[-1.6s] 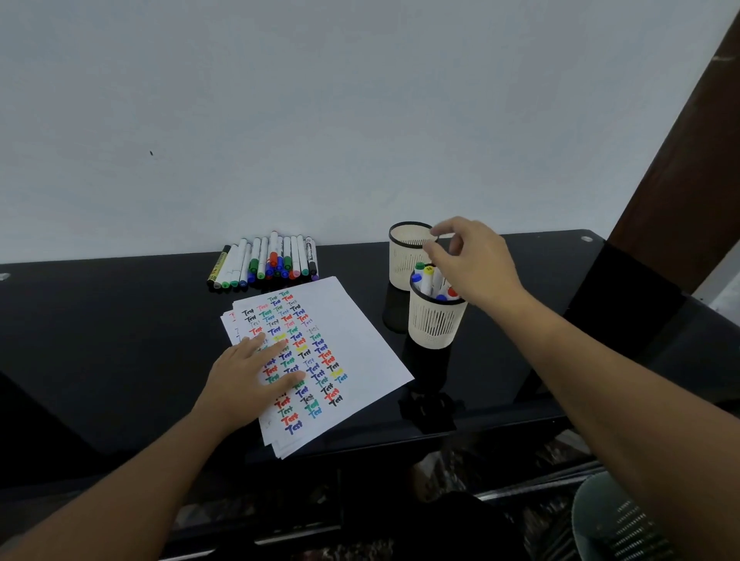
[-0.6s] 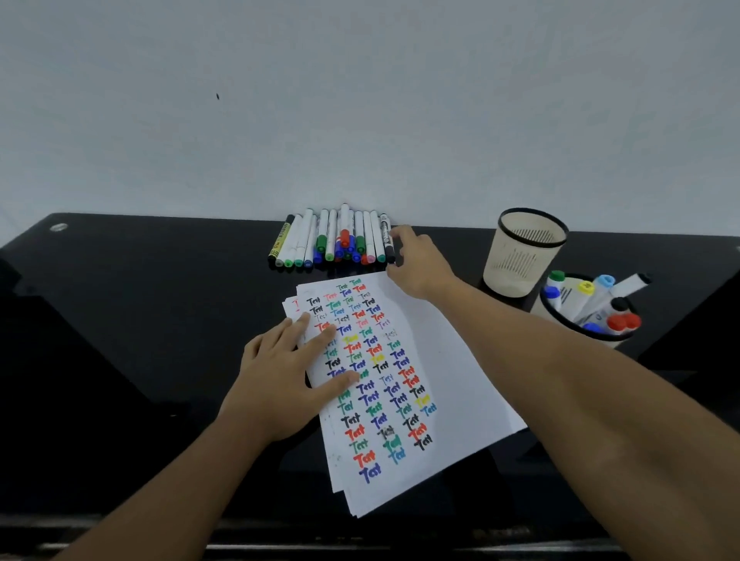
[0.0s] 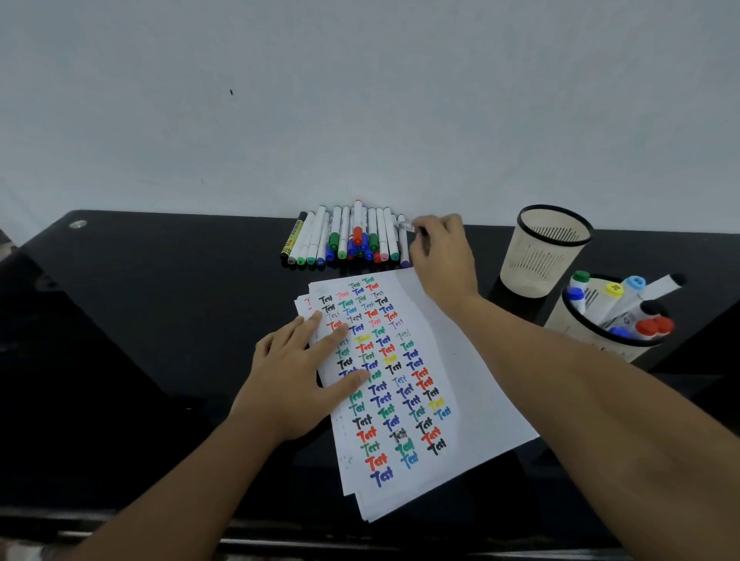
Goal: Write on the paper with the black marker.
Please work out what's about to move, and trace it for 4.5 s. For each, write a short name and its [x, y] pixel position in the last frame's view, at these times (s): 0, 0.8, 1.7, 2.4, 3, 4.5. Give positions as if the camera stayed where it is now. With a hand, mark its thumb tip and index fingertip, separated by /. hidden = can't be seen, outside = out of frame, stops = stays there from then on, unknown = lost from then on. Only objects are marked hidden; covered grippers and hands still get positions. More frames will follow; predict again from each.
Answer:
black marker with white barrel: [413, 230] [417, 357] [355, 357] [438, 358] [521, 396] [517, 407]
black marker cap: [402, 292] [398, 353] [347, 356] [351, 365] [357, 364] [358, 364]
left hand: [362, 371]/[347, 320] [364, 373]/[344, 322] [347, 366]/[343, 352] [370, 388]/[367, 319] [411, 424]/[399, 356] [412, 423]/[399, 356]
right hand: [419, 236]/[416, 223] [403, 359]/[393, 335] [356, 357]/[368, 361] [451, 360]/[426, 327] [469, 402]/[469, 400] [467, 414]/[470, 419]

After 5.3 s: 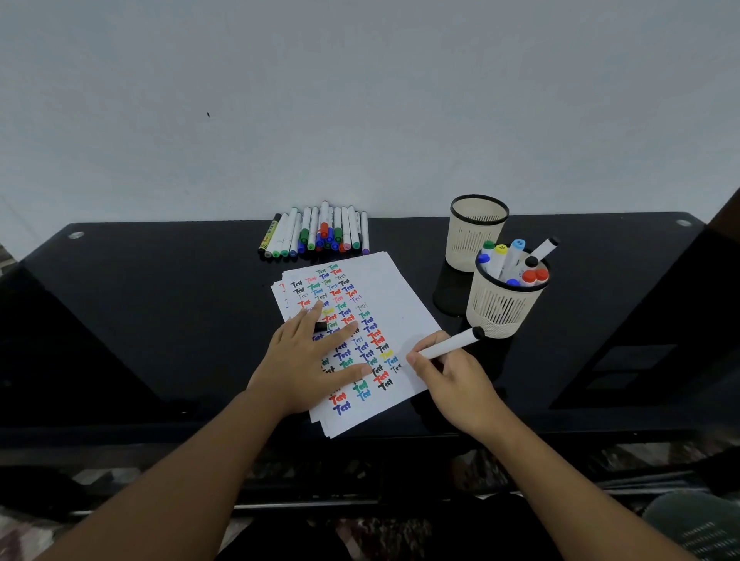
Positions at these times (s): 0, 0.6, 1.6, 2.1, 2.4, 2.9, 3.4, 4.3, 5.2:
black marker with white barrel: [449, 345] [447, 345] [438, 357] [387, 322] [379, 323] [363, 329] [372, 318] [393, 297] [573, 181]
black marker cap: [321, 326] [321, 327] [317, 329] [320, 325] [325, 327] [332, 330] [342, 327] [365, 322] [542, 230]
left hand: [364, 366]/[356, 321] [363, 367]/[355, 321] [317, 334]/[311, 318] [318, 330]/[318, 314] [321, 332]/[322, 316] [323, 337]/[328, 320] [349, 347]/[326, 304] [353, 352]/[336, 316] [352, 353]/[332, 315]
right hand: [412, 352]/[414, 357] [413, 351]/[414, 354] [417, 356]/[401, 331] [373, 324]/[374, 298] [371, 325]/[363, 314] [359, 328]/[350, 317] [368, 315]/[342, 283] [394, 295]/[402, 277] [551, 188]/[566, 189]

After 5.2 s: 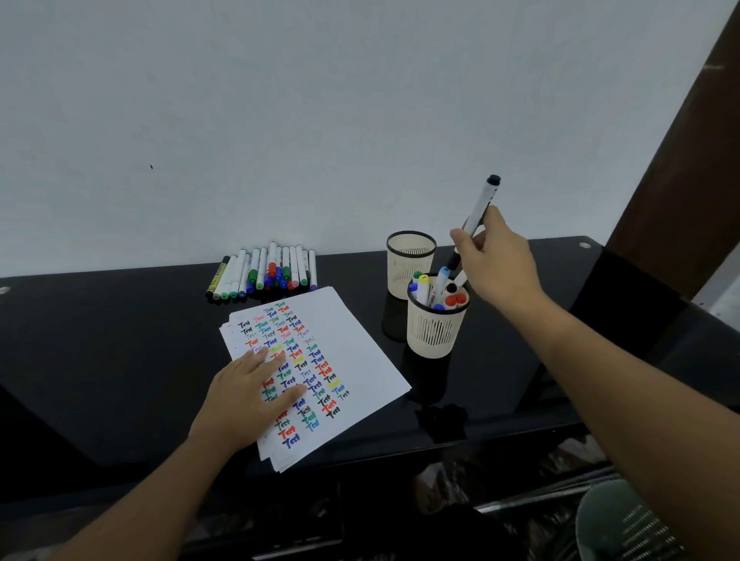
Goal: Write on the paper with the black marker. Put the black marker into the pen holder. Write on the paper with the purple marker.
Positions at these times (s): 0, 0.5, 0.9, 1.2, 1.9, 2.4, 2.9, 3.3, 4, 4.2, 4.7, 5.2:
black marker with white barrel: [475, 220] [467, 227] [457, 239] [450, 248] [433, 269] stops
purple marker with white barrel: [312, 268] [312, 268] [312, 268] [312, 268] [312, 268] [312, 268] [323, 268] [316, 321] [285, 349] [283, 351] [301, 343] [343, 353]
white and purple marker cap: [313, 285] [313, 285] [313, 285] [313, 285] [313, 285] [308, 301] [301, 320] [295, 338] [271, 350] [269, 351] [271, 353] hidden
left hand: [300, 386]/[281, 351] [301, 386]/[282, 350] [300, 385]/[280, 351] [301, 384]/[281, 353] [280, 361]/[262, 328] [280, 359]/[264, 327] [278, 359]/[264, 328] [279, 360]/[262, 332] [269, 357]/[264, 337] [267, 358]/[267, 342] [267, 360]/[266, 351] [300, 383]/[294, 329]
right hand: [456, 227]/[469, 227] [448, 235]/[456, 234] [436, 252]/[441, 257] [428, 253]/[432, 258] [318, 293]/[312, 290] [307, 287]/[307, 289] [325, 266]/[322, 260] [298, 338]/[287, 328] [283, 350]/[288, 347] [283, 350]/[281, 348] [291, 347]/[284, 327] [344, 362]/[341, 337]

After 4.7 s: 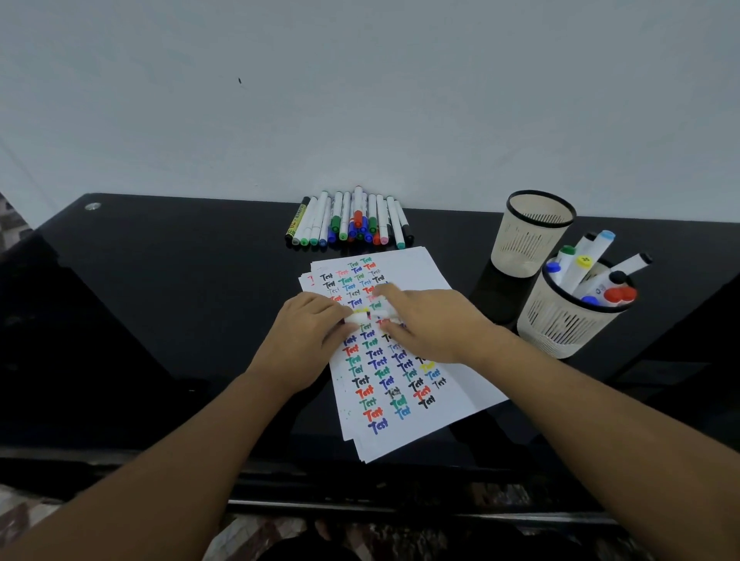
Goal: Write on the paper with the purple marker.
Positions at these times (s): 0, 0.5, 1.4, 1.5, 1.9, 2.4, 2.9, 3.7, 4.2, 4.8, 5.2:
purple marker with white barrel: [387, 310] [441, 332] [501, 382] [502, 377] [509, 378] [504, 379] [513, 375] [518, 374] [516, 374] [514, 374] [521, 378]
left hand: [352, 325]/[350, 314] [392, 361]/[391, 296] [417, 395]/[402, 331] [418, 395]/[403, 331] [417, 395]/[403, 331] [418, 395]/[403, 331] [416, 395]/[402, 330] [418, 396]/[403, 332] [417, 395]/[402, 331] [417, 395]/[403, 330] [401, 361]/[382, 305]
right hand: [381, 315]/[374, 290] [447, 347]/[449, 316] [457, 384]/[462, 377] [459, 382]/[461, 379] [466, 383]/[466, 387] [464, 387]/[463, 387] [471, 383]/[474, 390] [475, 379]/[478, 386] [475, 381]/[479, 390] [475, 380]/[479, 388] [485, 369]/[482, 358]

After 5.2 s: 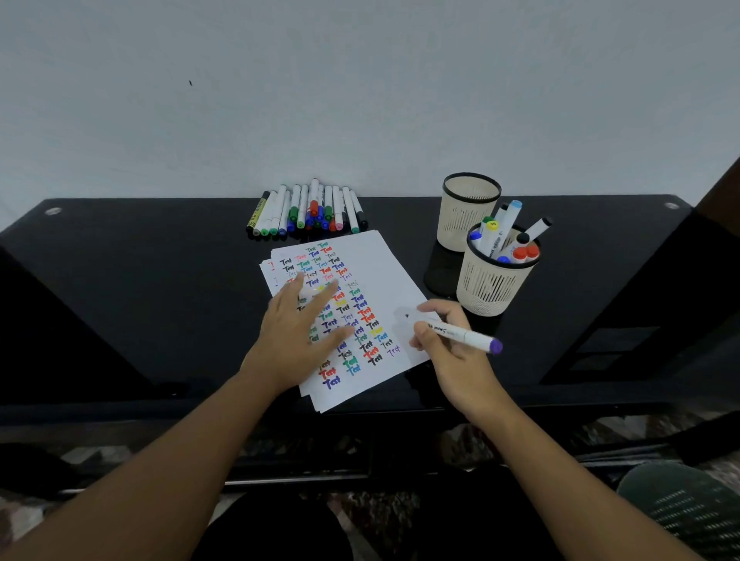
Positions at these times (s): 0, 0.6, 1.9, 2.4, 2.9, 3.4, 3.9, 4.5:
purple marker with white barrel: [454, 332] [404, 314] [347, 312] [365, 267] [379, 283] [388, 279] [408, 278] [552, 162]
white and purple marker cap: hidden [312, 307] [326, 314] [360, 260] [368, 269] [378, 261] [406, 227] [488, 212]
left hand: [350, 326]/[333, 280] [311, 311]/[313, 300] [326, 321]/[323, 279] [342, 325]/[323, 298] stops
right hand: [419, 325]/[416, 315] [394, 288]/[386, 265] [353, 315]/[337, 288] [371, 288]/[346, 249] [370, 291]/[362, 262] [382, 285]/[367, 250] [397, 255]/[369, 238] [512, 157]/[515, 213]

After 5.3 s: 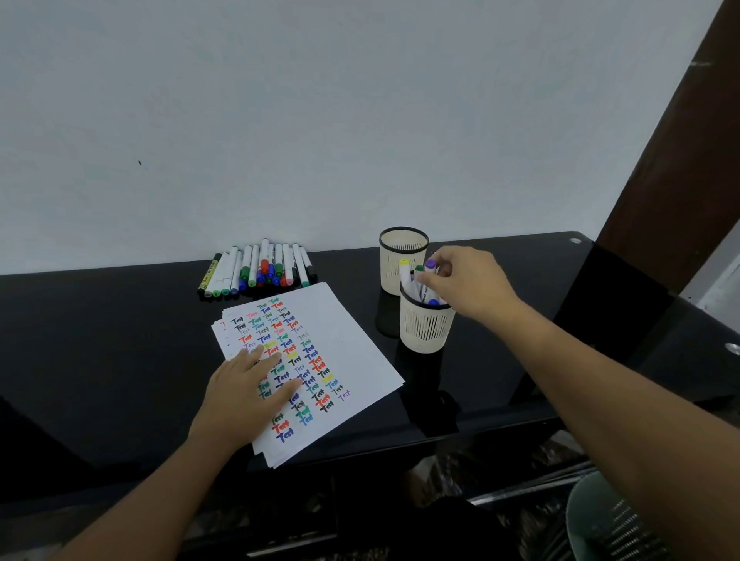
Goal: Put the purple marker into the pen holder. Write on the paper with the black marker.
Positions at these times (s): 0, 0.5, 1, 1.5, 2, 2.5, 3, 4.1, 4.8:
purple marker with white barrel: [430, 271] [427, 278] [424, 286] stops
black marker with white barrel: [306, 261] [306, 261] [306, 261] [306, 261] [307, 261] [321, 252] [269, 303] [257, 347] [280, 320]
black marker cap: [312, 275] [312, 275] [312, 275] [312, 275] [315, 276] hidden hidden [250, 348] [246, 344]
left hand: [295, 381]/[275, 351] [298, 381]/[280, 350] [265, 364]/[249, 332] [262, 362]/[250, 330] [262, 361]/[250, 330] [261, 361]/[250, 330] [260, 360]/[249, 337] [239, 355]/[241, 342] [236, 352]/[237, 342]
right hand: [419, 271]/[431, 271] [379, 256]/[393, 241] [315, 297]/[312, 290] [312, 276]/[307, 274] [311, 277]/[309, 276] [325, 258]/[327, 253] [267, 303]/[256, 289] [249, 347]/[254, 342] [277, 324]/[262, 301]

